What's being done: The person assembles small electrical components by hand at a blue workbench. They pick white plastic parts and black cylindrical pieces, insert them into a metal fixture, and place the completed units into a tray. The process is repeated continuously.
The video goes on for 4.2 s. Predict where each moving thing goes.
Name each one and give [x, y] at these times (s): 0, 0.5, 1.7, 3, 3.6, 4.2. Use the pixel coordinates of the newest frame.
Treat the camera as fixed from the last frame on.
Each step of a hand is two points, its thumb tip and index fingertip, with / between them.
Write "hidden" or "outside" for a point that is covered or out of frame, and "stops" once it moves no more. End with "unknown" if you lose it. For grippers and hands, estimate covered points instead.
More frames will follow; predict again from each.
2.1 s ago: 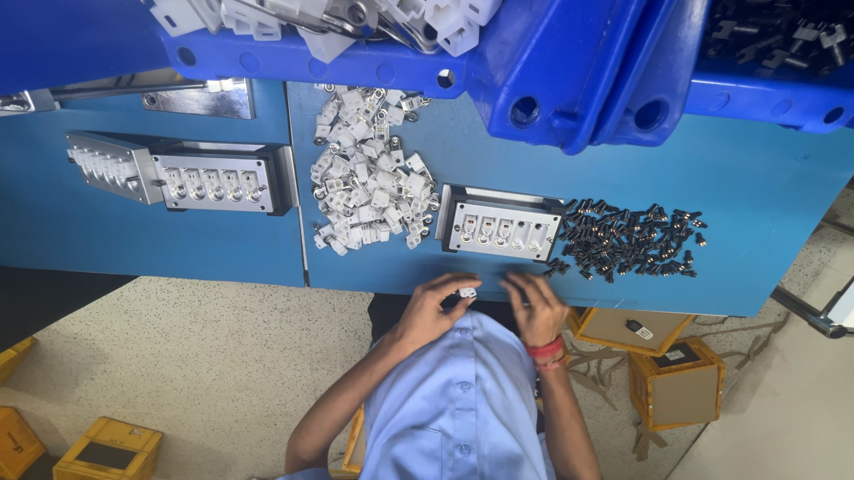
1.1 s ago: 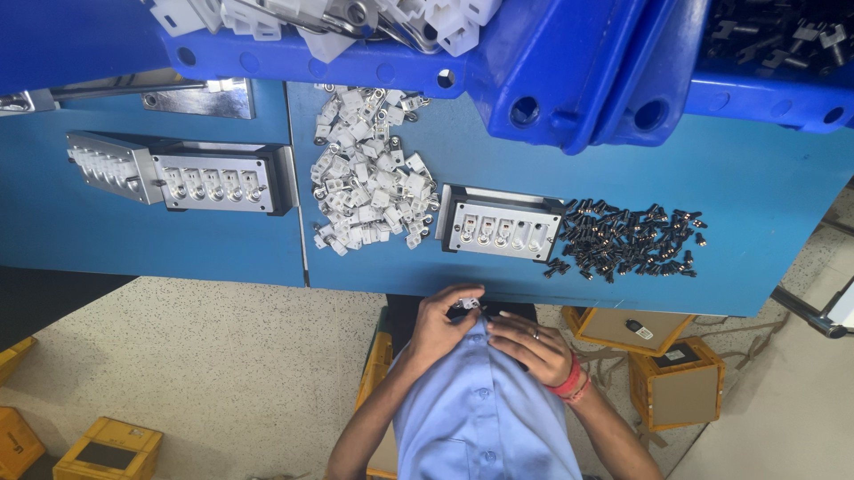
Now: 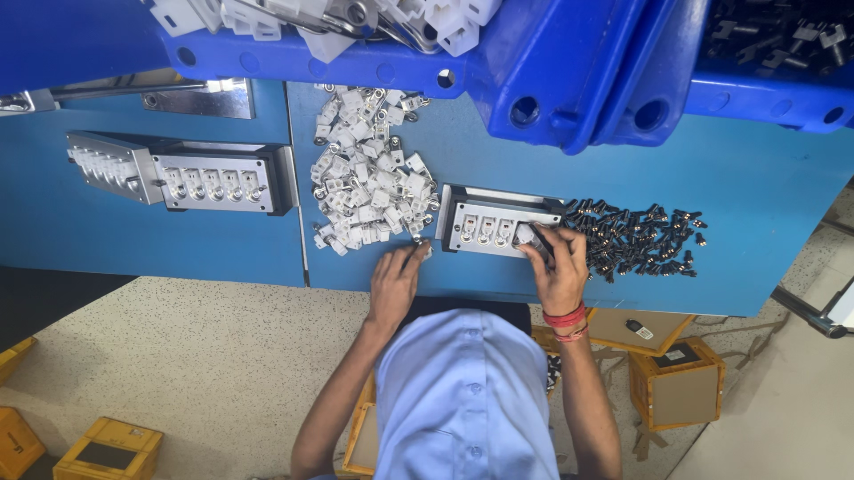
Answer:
white plastic part with metal tab: [416, 240] [447, 283] [467, 293] [541, 237] stops
black tweezers: [542, 241] [567, 262] hidden [560, 241] [569, 304] [491, 311]
left hand: [415, 264]/[425, 243] [451, 290]/[438, 285] [469, 299]/[481, 278] [441, 309]/[437, 277] [488, 265]/[482, 244] [485, 262]/[486, 248]
right hand: [519, 246]/[539, 224] [545, 254]/[555, 239] [512, 329]/[501, 324] [525, 255]/[554, 223] [543, 290]/[555, 287] [470, 303]/[472, 294]

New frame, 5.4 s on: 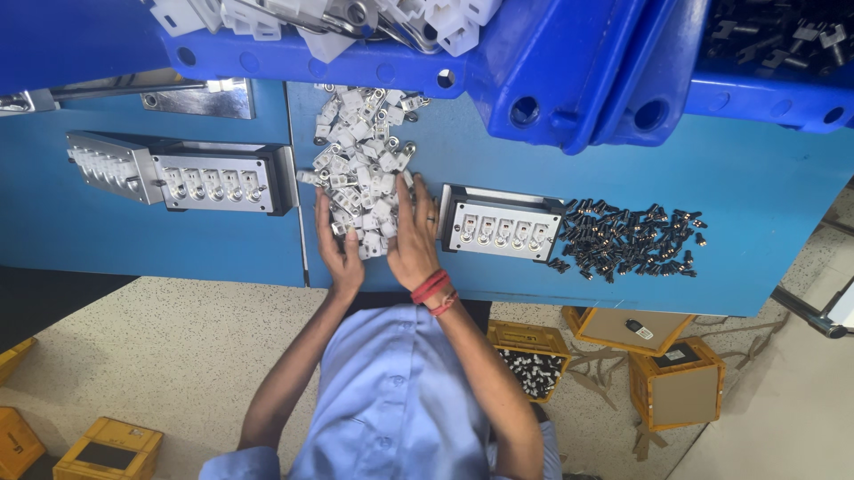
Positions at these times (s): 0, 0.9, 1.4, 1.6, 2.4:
left hand: [351, 226]/[323, 194] [333, 207]/[309, 178] [293, 111]/[280, 90] [265, 72]/[266, 45] [339, 174]/[359, 160]
right hand: [399, 234]/[404, 173] [648, 182]/[632, 160] [521, 60]/[514, 52] [488, 55]/[481, 52] [380, 185]/[384, 185]

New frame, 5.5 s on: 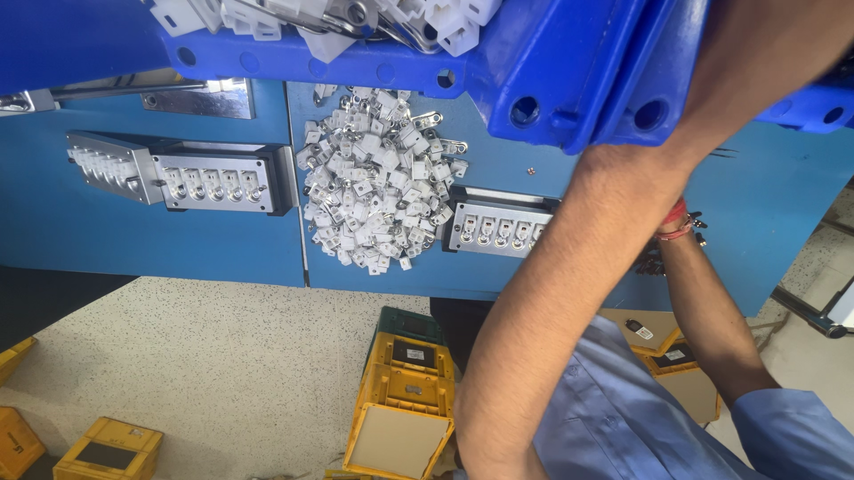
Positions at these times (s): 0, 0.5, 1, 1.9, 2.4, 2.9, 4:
handful of black cylindrical pieces: hidden hidden [488, 328] [512, 323] [492, 319] [483, 321] [501, 308]
left hand: outside [550, 302]/[561, 312] [510, 325]/[521, 310] [530, 343]/[518, 332] [512, 318]/[520, 304] [506, 321]/[514, 310] [515, 300]/[527, 293]
right hand: [593, 153]/[605, 133] [572, 182]/[599, 144] [547, 192]/[545, 190] [523, 348]/[530, 329] [570, 197]/[585, 183] [567, 268]/[565, 263] [542, 293]/[556, 266]

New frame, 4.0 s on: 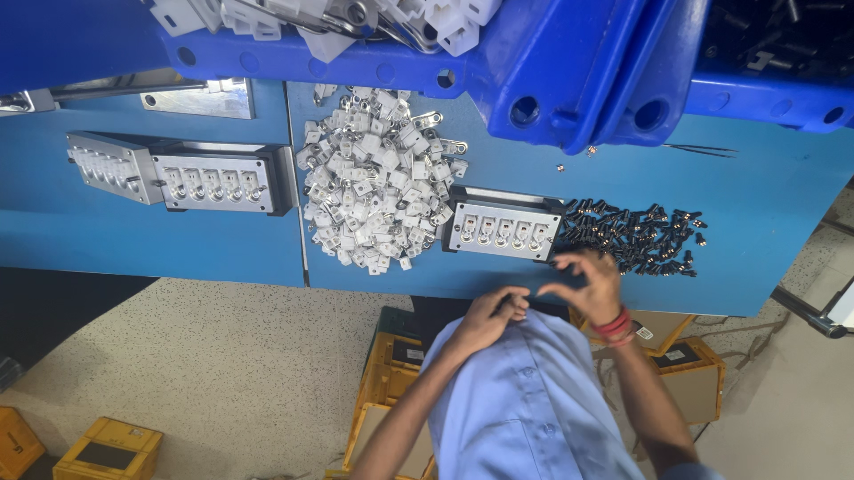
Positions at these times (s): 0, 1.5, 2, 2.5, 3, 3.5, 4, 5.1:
handful of black cylindrical pieces: [504, 305] [496, 311] [496, 314] [484, 307] [483, 306] [483, 291] [483, 275] [466, 310]
left hand: [519, 297]/[530, 290] [509, 297]/[517, 299] [505, 300]/[508, 299] [502, 301]/[503, 304] [510, 313]/[513, 303] [489, 268]/[494, 266] [493, 265]/[483, 264] [489, 320]/[496, 309]
right hand: [546, 291]/[560, 264] [507, 325]/[524, 314] [510, 320]/[516, 311] [513, 320]/[513, 313] [505, 326]/[521, 315] [522, 297]/[531, 274] [577, 160]/[603, 148] [497, 330]/[506, 312]

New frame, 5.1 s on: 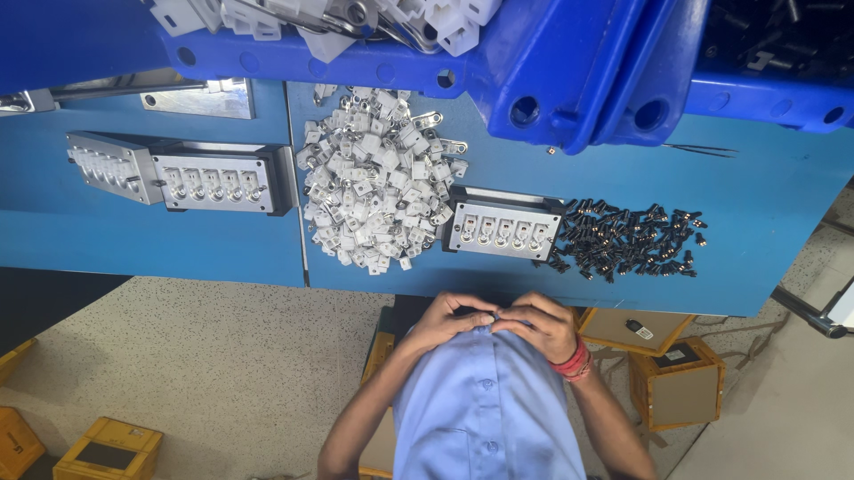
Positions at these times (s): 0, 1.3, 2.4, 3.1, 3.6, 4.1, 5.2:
handful of black cylindrical pieces: [467, 311] hidden [505, 324] [495, 321] [497, 308] [506, 316] [502, 316]
left hand: [490, 321]/[497, 310] [496, 315]/[503, 301] [523, 344]/[525, 336] [499, 300]/[506, 296] [521, 314]/[522, 309] [528, 338]/[527, 324] [509, 300]/[521, 294]
right hand: [498, 331]/[506, 313] [567, 248]/[577, 233] [519, 353]/[530, 334] [591, 160]/[609, 152] [525, 326]/[535, 314] [530, 343]/[540, 333] [605, 124]/[626, 122]

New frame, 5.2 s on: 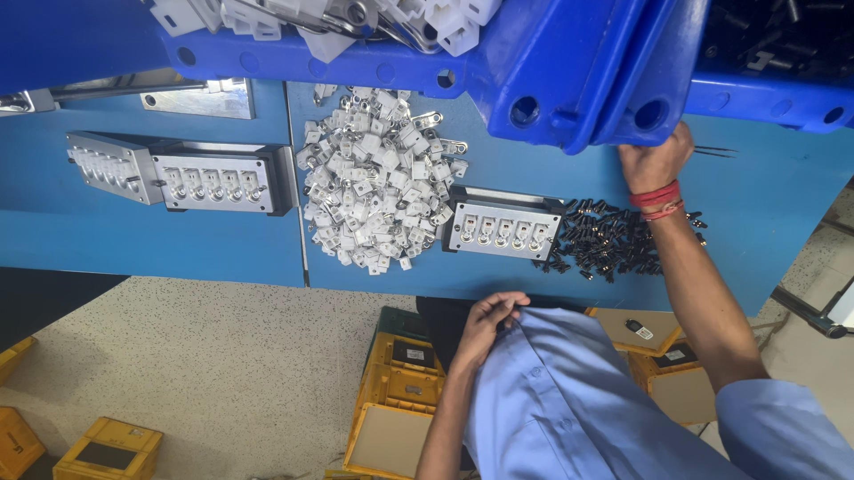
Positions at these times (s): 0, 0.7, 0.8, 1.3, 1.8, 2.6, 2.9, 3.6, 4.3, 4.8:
handful of black cylindrical pieces: [502, 317] [484, 311] [484, 312] [500, 307] [516, 302] [515, 310] [521, 318] [519, 303] [515, 301] [503, 307]
left hand: [510, 301]/[521, 295] [505, 318]/[510, 321] [504, 322]/[507, 324] [549, 322]/[536, 325] [528, 297]/[536, 291] [536, 319]/[542, 313] [541, 333]/[541, 328] [524, 290]/[537, 285] [532, 300]/[535, 289] [524, 313]/[526, 312]
right hand: [605, 124]/[626, 122] [509, 326]/[516, 312] [508, 326]/[516, 311] [544, 328]/[548, 309] [613, 194]/[619, 186] [544, 323]/[552, 313] [550, 338]/[558, 332] [590, 276]/[604, 265] [631, 108]/[641, 115] [577, 256]/[577, 253]

